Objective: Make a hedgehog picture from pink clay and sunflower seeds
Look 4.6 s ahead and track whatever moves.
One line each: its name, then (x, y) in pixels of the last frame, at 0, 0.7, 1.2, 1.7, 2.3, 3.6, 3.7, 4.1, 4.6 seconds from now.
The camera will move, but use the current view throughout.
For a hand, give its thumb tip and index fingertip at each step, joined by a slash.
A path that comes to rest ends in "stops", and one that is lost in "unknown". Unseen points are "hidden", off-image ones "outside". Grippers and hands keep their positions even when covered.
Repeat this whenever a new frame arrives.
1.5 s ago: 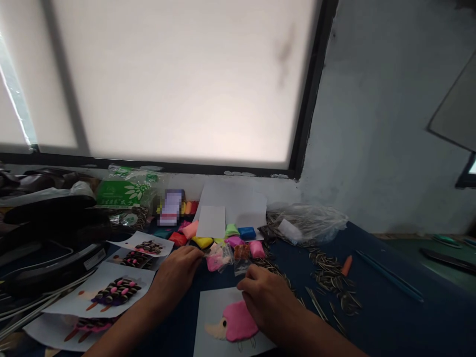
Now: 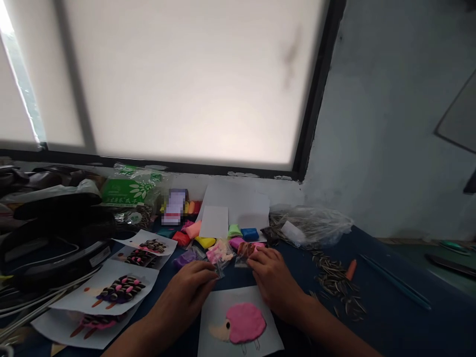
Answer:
small bag of orange-brown clay: (245, 253) (218, 272) (218, 279) (221, 281) (224, 285) stops
left hand: (216, 281)/(223, 283) (224, 272)/(221, 271) (231, 279)/(221, 278) (235, 287)/(227, 271) (232, 274)/(230, 277) (234, 294)/(227, 285) (236, 303)/(228, 284) (236, 298)/(226, 293) (238, 292)/(229, 291)
right hand: (255, 268)/(244, 266) (232, 287)/(231, 288) (233, 287)/(234, 290) (234, 285)/(236, 294) (242, 284)/(250, 276) (238, 289)/(234, 295) (236, 295)/(235, 296) (231, 302)/(233, 302) (229, 300)/(227, 305)

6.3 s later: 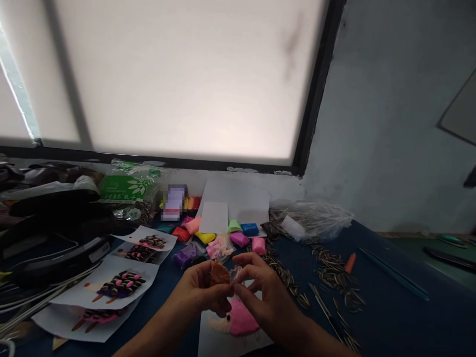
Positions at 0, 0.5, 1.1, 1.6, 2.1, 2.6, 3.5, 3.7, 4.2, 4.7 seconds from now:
small bag of orange-brown clay: (222, 275) (211, 263) (202, 253) stops
tiny ball of orange-brown clay: hidden (237, 267) (242, 285) (237, 289) (238, 287) (239, 285) hidden hidden (230, 303) (223, 300)
right hand: (233, 284)/(233, 292) (236, 267)/(235, 275) (245, 284)/(239, 280) (236, 283)/(233, 287) (233, 280)/(239, 289) (230, 283)/(240, 291) (232, 291)/(235, 294) (230, 286)/(237, 297) (229, 305)/(228, 308) (234, 304)/(227, 306)

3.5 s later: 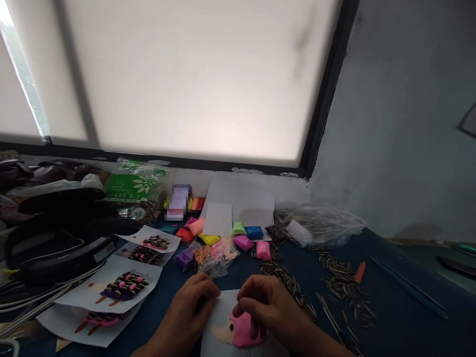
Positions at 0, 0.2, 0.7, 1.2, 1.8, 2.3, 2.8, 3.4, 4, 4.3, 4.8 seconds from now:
tiny ball of orange-brown clay: hidden hidden (233, 313) (226, 309) (217, 304) hidden hidden hidden hidden hidden (212, 328)
left hand: (213, 294)/(218, 302) (213, 293)/(218, 302) (213, 293)/(217, 301) (200, 338)/(218, 297) outside/(225, 299) outside/(221, 294) outside/(225, 296) outside/(225, 300) outside/(225, 299) outside/(224, 295) outside/(220, 294)
right hand: (235, 301)/(238, 303) (234, 295)/(241, 306) (232, 315)/(231, 318) (237, 313)/(230, 315) (223, 308)/(216, 311) (225, 318)/(220, 327) (219, 319)/(215, 324) (220, 327)/(215, 335) (223, 332)/(214, 335) (223, 331)/(214, 333) (241, 300)/(221, 296)

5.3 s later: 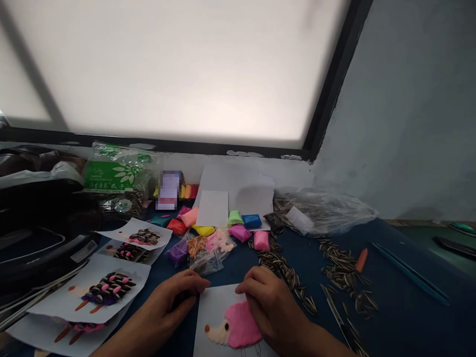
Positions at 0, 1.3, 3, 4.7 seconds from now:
small bag of orange-brown clay: (199, 248) (199, 248) (210, 245) (194, 231)
left hand: (195, 294)/(209, 292) (196, 270)/(197, 274) (200, 242)/(194, 248) (197, 249)/(197, 238)
right hand: (250, 291)/(234, 296) (251, 292)/(238, 298) (249, 281)/(242, 284) (257, 287)/(244, 291)

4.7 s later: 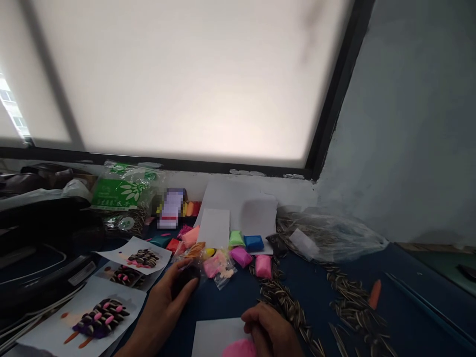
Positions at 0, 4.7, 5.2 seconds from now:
paper with pink clay hedgehog: (229, 346) (240, 349) (240, 347)
left hand: (195, 275)/(196, 261) (211, 314)/(225, 328) unknown
right hand: (258, 323)/(243, 327) (253, 330)/(257, 330) (261, 326)/(255, 317)

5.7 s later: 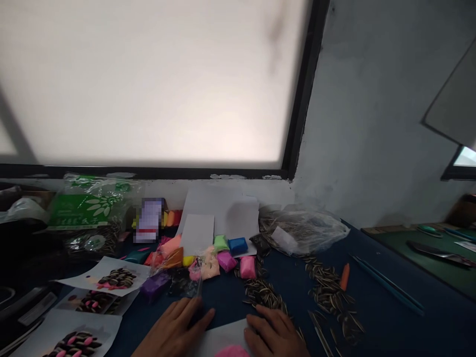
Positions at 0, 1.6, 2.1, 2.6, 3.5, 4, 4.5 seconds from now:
paper with pink clay hedgehog: (226, 347) outside outside outside outside stops
right hand: (246, 346)/(243, 331) (264, 349)/(249, 340) (268, 350)/(248, 336) outside outside outside outside

